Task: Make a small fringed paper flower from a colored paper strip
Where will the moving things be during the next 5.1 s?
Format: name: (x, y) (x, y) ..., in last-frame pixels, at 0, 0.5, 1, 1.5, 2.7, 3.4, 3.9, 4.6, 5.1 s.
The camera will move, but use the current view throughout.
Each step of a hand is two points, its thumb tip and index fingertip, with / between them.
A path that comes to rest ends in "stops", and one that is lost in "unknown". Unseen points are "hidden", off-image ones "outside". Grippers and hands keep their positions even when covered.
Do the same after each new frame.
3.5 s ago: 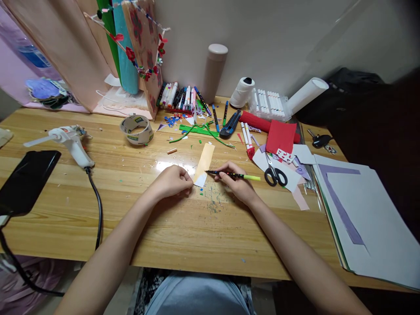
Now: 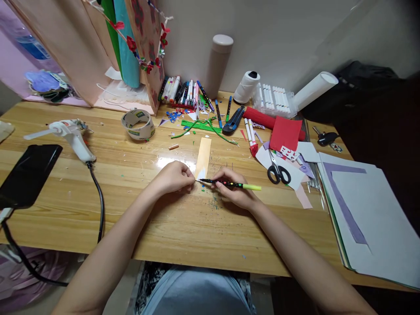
black brush pen with yellow-green end: (230, 185) (229, 184) (231, 182) (234, 180) (234, 180) (234, 179) (234, 178) (233, 174) (231, 179)
right hand: (215, 184)/(213, 183) (215, 185)/(212, 184) (215, 184)/(213, 183) (219, 181)/(218, 182) (218, 181)/(219, 182) (218, 178)/(219, 180) (220, 176)/(220, 178) (220, 173)/(218, 173) (216, 178)/(215, 178)

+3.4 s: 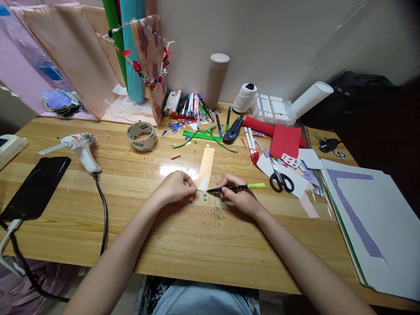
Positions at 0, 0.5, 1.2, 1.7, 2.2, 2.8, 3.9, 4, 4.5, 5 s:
black brush pen with yellow-green end: (236, 188) (236, 187) (235, 182) (233, 188) (230, 192) (229, 191) (232, 190) (234, 188) (233, 184) (227, 182)
right hand: (220, 187)/(222, 189) (222, 185)/(222, 187) (221, 182)/(220, 182) (218, 187)/(217, 187) (217, 192)/(214, 190) (216, 192)/(212, 189) (217, 190)/(216, 189) (219, 189)/(218, 189) (219, 181)/(217, 180) (217, 181)/(212, 174)

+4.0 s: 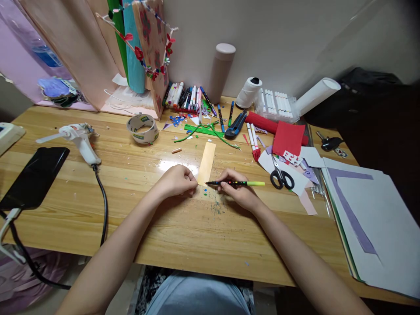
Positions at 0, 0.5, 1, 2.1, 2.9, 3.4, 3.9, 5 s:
peach and white paper strip: (207, 164) (205, 163) (204, 163) (207, 161) (233, 159) (232, 166) (223, 162) (219, 164)
black brush pen with yellow-green end: (235, 184) (234, 180) (228, 177) (240, 181) (277, 175) (272, 170) hidden (241, 176)
left hand: (195, 187)/(195, 189) (195, 187)/(195, 189) (194, 187)/(195, 189) (200, 180)/(198, 182) (209, 167)/(202, 148) (212, 178)/(212, 167) (209, 176)/(208, 165) (208, 175)/(207, 166)
right hand: (220, 184)/(219, 184) (220, 176)/(218, 175) (218, 176)/(212, 169) (219, 185)/(222, 171) (257, 163)/(260, 164) (254, 161)/(256, 163) unknown

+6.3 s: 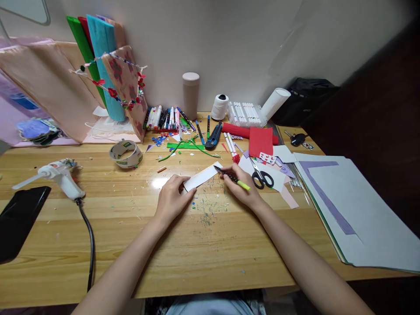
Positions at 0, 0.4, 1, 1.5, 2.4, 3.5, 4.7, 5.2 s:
black brush pen with yellow-green end: (232, 178) (231, 177) (234, 175) (236, 172) (249, 166) (237, 164) (216, 189) (219, 186)
right hand: (224, 177)/(221, 172) (222, 177)/(219, 173) (224, 174)/(221, 171) (228, 169)/(226, 167) (240, 161)/(238, 157) (250, 156)/(236, 156) (208, 188)/(206, 184) (212, 185)/(209, 181)

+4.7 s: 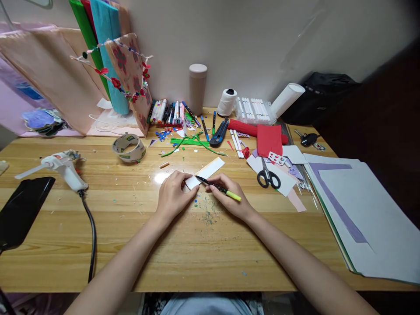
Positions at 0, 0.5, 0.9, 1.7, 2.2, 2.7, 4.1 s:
black brush pen with yellow-green end: (219, 188) (223, 184) (220, 187) (229, 181) (233, 177) (232, 178) (243, 170)
right hand: (212, 186)/(209, 182) (215, 184)/(213, 179) (215, 186)/(208, 183) (220, 181)/(215, 177) (225, 176)/(220, 173) (226, 173)/(222, 170) (236, 166)/(233, 162)

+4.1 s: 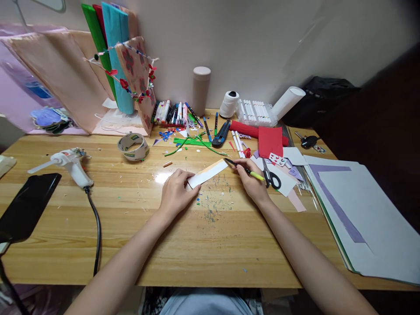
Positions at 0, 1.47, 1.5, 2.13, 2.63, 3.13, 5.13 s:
peach and white paper strip: (207, 173) (203, 177) (203, 176) (201, 180) stops
black brush pen with yellow-green end: (245, 170) (230, 178) (230, 179) (222, 186) (218, 190) (220, 190) (223, 188)
black smartphone: (28, 207) (28, 207) (28, 207) (28, 207) (28, 207) (34, 200) (43, 221)
left hand: (197, 185)/(196, 177) (197, 188)/(194, 179) (195, 188)/(193, 180) (190, 197)/(186, 189) (98, 195)/(91, 186) (59, 199)/(24, 201) (34, 212)/(25, 215)
right hand: (238, 165)/(235, 162) (215, 173)/(213, 170) (214, 175)/(212, 171) (206, 184)/(203, 181) (204, 190)/(202, 190) (204, 188)/(204, 189) (206, 185)/(206, 188)

